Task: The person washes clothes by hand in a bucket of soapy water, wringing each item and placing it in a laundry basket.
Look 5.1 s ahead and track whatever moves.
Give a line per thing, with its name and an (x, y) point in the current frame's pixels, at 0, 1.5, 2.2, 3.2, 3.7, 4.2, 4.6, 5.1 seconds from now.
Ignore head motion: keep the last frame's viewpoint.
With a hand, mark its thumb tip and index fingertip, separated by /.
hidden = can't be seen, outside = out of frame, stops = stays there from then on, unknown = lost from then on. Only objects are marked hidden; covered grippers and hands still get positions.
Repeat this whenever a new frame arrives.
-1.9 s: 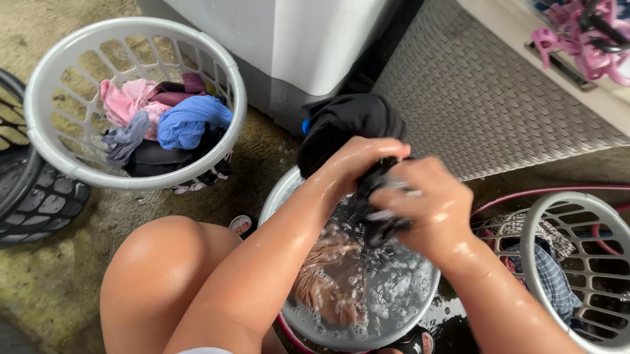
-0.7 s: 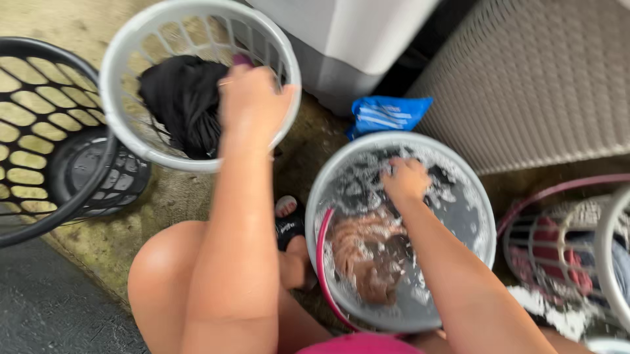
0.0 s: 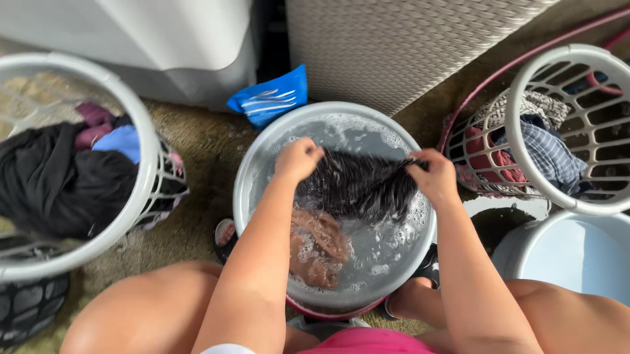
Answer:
black garment with white dashed pattern: (356, 184) (352, 169) (341, 168) (368, 167) (344, 221) (369, 217) (429, 183) (346, 208)
left hand: (322, 152)/(314, 155) (332, 197)/(320, 163) (353, 189)/(337, 183) (301, 93)/(294, 74) (322, 204)/(334, 192) (343, 169)/(357, 157) (462, 173)/(472, 128) (351, 233)/(346, 179)
right hand: (408, 166)/(410, 154) (356, 198)/(362, 186) (365, 200)/(374, 194) (485, 175)/(498, 166) (369, 229)/(374, 208) (432, 205)/(404, 188) (459, 235)/(550, 142) (355, 221)/(360, 213)

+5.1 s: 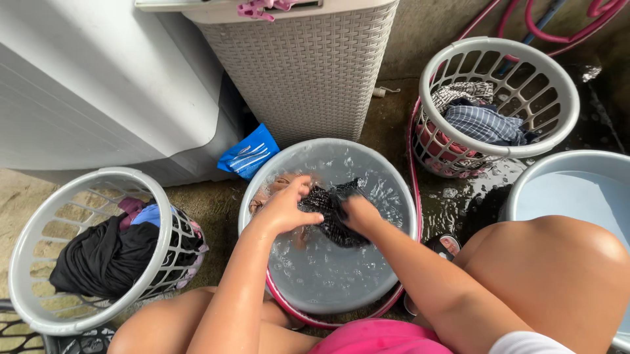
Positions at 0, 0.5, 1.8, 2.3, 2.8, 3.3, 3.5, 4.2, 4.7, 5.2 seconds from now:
black garment with white dashed pattern: (335, 211) (358, 147) (339, 207) (333, 223) (122, 240) (126, 262) stops
brown garment: (276, 197) (276, 197) (276, 197) (276, 197) (276, 197) (303, 189) (313, 197) (328, 176) (323, 171) (320, 166)
left hand: (320, 218)/(309, 183) (327, 177)/(309, 137) (343, 160)/(347, 181) (332, 193)/(336, 206) (286, 183)/(281, 183) (323, 222)/(323, 221) (311, 186)/(311, 191) (282, 162)/(280, 172) (337, 223)/(321, 205) (272, 149)/(265, 149)
right hand: (343, 219)/(346, 211) (387, 118)/(409, 106) (338, 259)/(323, 252) (316, 263)/(312, 261) (134, 184)/(152, 169) (342, 209)/(333, 199) (348, 191)/(348, 191) (383, 162)/(391, 161) (349, 204)/(361, 180) (364, 181)/(363, 178)

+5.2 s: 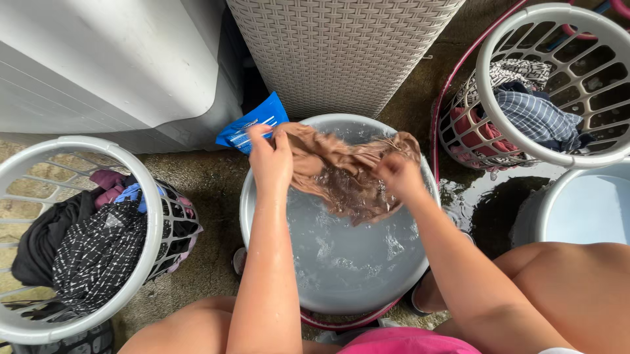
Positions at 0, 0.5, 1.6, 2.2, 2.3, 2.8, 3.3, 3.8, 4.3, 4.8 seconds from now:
brown garment: (345, 169) (343, 204) (349, 204) (363, 230) (383, 245) (342, 212) (394, 167) (367, 178) (332, 177) (369, 169)
left hand: (279, 133)/(271, 130) (312, 230)/(309, 218) (313, 233)/(324, 214) (289, 189)/(283, 188) (317, 179)/(308, 180) (338, 217)/(317, 162) (351, 175)/(339, 155) (376, 196)/(366, 161) (284, 165)/(299, 156) (331, 188)/(345, 161)
right hand: (380, 174)/(378, 170) (365, 218)/(365, 215) (369, 207)/(373, 226) (416, 227)/(404, 207) (428, 233)/(413, 220) (334, 217)/(331, 208) (502, 135)/(505, 142) (383, 144)/(362, 146) (387, 141)/(371, 146) (428, 140)/(417, 135)

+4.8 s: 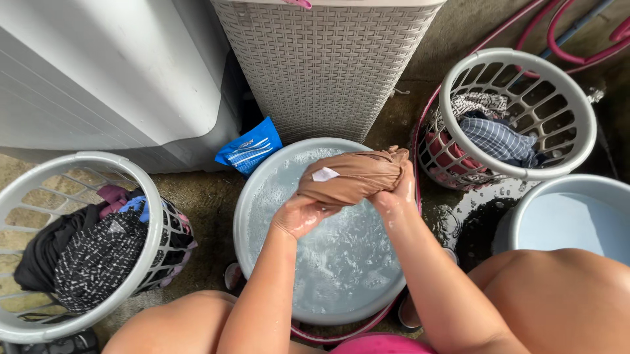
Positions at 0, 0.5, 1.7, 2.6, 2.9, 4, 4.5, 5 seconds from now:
brown garment: (352, 177) (339, 183) (327, 219) (81, 235) (98, 197) stops
blue-gray striped garment: (497, 141) (497, 141) (497, 141) (497, 141) (497, 141) (478, 102) (353, 189) (330, 227)
left hand: (319, 191)/(332, 170) (321, 169)/(313, 154) (347, 192)/(334, 188) (308, 195)/(312, 197) (320, 211)/(317, 210) (361, 183)/(358, 185) (315, 167)/(302, 167) (303, 216)/(306, 209)
right hand: (402, 152)/(393, 147) (384, 165)/(343, 168) (307, 264)/(305, 263) (186, 215)/(186, 195) (363, 195)/(360, 183) (499, 99)/(499, 87) (389, 172)/(388, 158) (356, 222)/(354, 211)

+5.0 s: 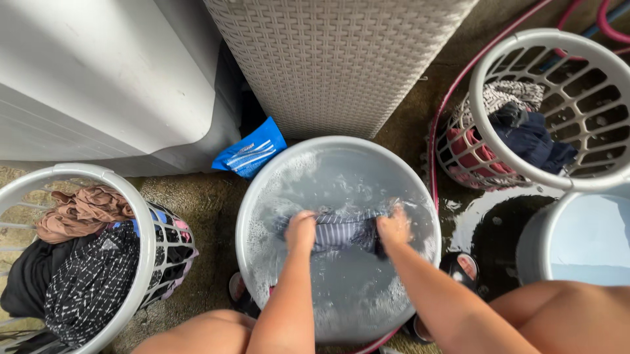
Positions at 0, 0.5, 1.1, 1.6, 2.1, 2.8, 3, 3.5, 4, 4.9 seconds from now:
blue-gray striped garment: (340, 232) (342, 192) (368, 214) (369, 211) (355, 215) (368, 238) (381, 239) (353, 228) (350, 235) (363, 265)
left hand: (311, 219)/(314, 211) (331, 181)/(347, 184) (373, 214)/(359, 198) (319, 186)/(332, 179) (328, 218)/(321, 188) (345, 189)/(359, 180) (348, 186)/(349, 178) (327, 206)/(318, 181) (326, 236)/(323, 213) (385, 210)/(361, 206)
right hand: (369, 227)/(366, 214) (316, 204)/(326, 210) (389, 185)/(391, 165) (403, 215)/(400, 168) (375, 212)/(364, 186) (352, 185)/(361, 168) (378, 165)/(384, 152) (379, 216)/(381, 188) (385, 227)/(367, 202) (370, 209)/(367, 199)

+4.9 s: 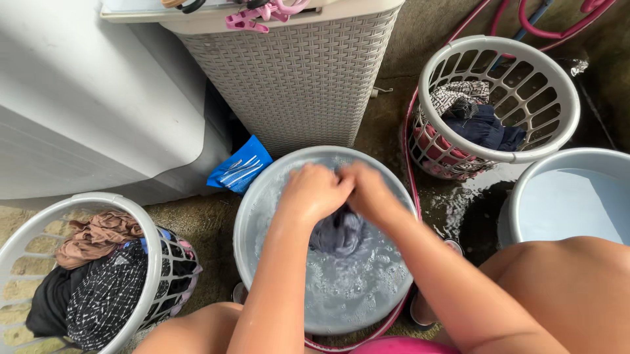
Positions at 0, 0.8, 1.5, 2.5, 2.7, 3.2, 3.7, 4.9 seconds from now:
blue-gray striped garment: (338, 226) (388, 172) (324, 186) (342, 194) (335, 197) (348, 237) (313, 188) (325, 182)
left hand: (349, 181)/(334, 185) (355, 192)/(332, 161) (276, 185)/(305, 165) (309, 164)/(331, 171) (326, 166)/(344, 176) (355, 188)/(350, 201) (243, 158)/(260, 166) (260, 154)/(274, 157)
right hand: (345, 190)/(340, 182) (469, 125)/(462, 133) (347, 156)/(328, 165) (381, 152)/(361, 164) (340, 179)/(344, 194) (339, 269)/(345, 266) (374, 173)/(361, 179) (389, 165)/(385, 165)

